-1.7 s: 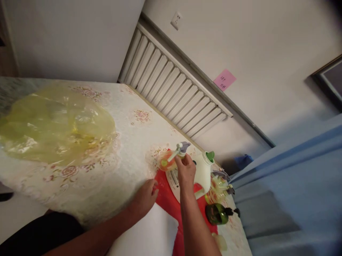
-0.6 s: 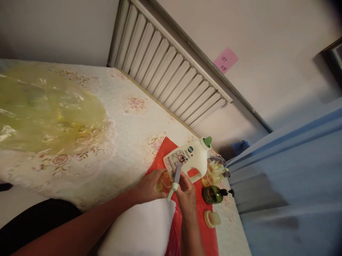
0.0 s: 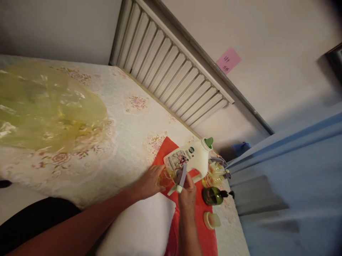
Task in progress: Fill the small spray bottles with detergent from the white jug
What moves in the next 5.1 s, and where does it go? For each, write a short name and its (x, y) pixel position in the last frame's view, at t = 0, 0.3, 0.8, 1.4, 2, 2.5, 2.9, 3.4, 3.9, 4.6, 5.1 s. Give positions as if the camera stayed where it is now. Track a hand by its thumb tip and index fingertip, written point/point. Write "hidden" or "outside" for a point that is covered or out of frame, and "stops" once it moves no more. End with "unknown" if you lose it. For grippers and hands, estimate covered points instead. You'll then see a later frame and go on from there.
grey trigger spray head: (181, 179) (188, 177) (232, 193) (184, 214) (180, 217) stops
white detergent jug with green spout: (189, 159) (189, 159) (189, 159) (189, 159) (189, 159) (189, 161) (184, 154) (201, 156) (211, 212) (213, 234) (213, 241)
right hand: (176, 180)/(176, 170) (180, 176)/(181, 170) (214, 184)/(214, 179) (193, 213)/(186, 200) (196, 195)/(198, 187) (195, 172)/(195, 171) (193, 158)/(196, 163) (216, 157)/(219, 165) (227, 194)/(230, 198) (231, 213)/(223, 193) (228, 210)/(218, 192)

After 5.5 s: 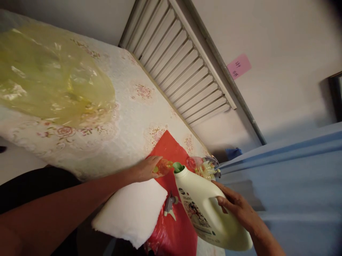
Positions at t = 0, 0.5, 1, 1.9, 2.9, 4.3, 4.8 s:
white detergent jug with green spout: (209, 210) (212, 209) (212, 208) (214, 207) (215, 205) stops
right hand: (216, 197)/(210, 182) (217, 193)/(210, 180) (218, 192)/(211, 179) (218, 189)/(211, 178) (219, 187)/(211, 176) stops

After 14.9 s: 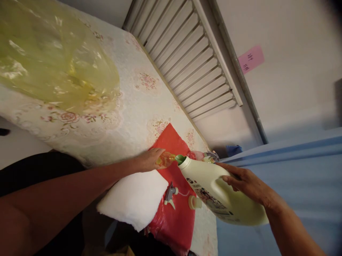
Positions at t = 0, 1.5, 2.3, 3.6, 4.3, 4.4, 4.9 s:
white detergent jug with green spout: (219, 192) (220, 192) (219, 191) (220, 191) (207, 190) (205, 186) (197, 168)

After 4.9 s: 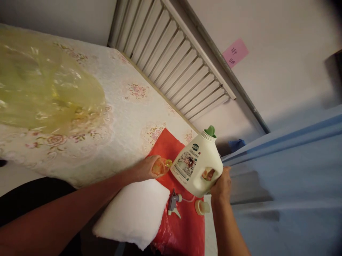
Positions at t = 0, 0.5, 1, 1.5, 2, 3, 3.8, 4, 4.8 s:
small clear yellow bottle: (160, 166) (155, 156) (151, 171) (173, 204) (175, 214) hidden (184, 206) stops
grey trigger spray head: (174, 203) (174, 203) (174, 203) (177, 203) (175, 200) (231, 211) (228, 202) (202, 201) (197, 202)
white detergent jug with green spout: (194, 172) (186, 158) (179, 158) stops
left hand: (164, 175)/(163, 161) (156, 165)/(156, 148) (152, 182)/(149, 158) (173, 216)/(173, 189) (175, 227)/(176, 199) unknown

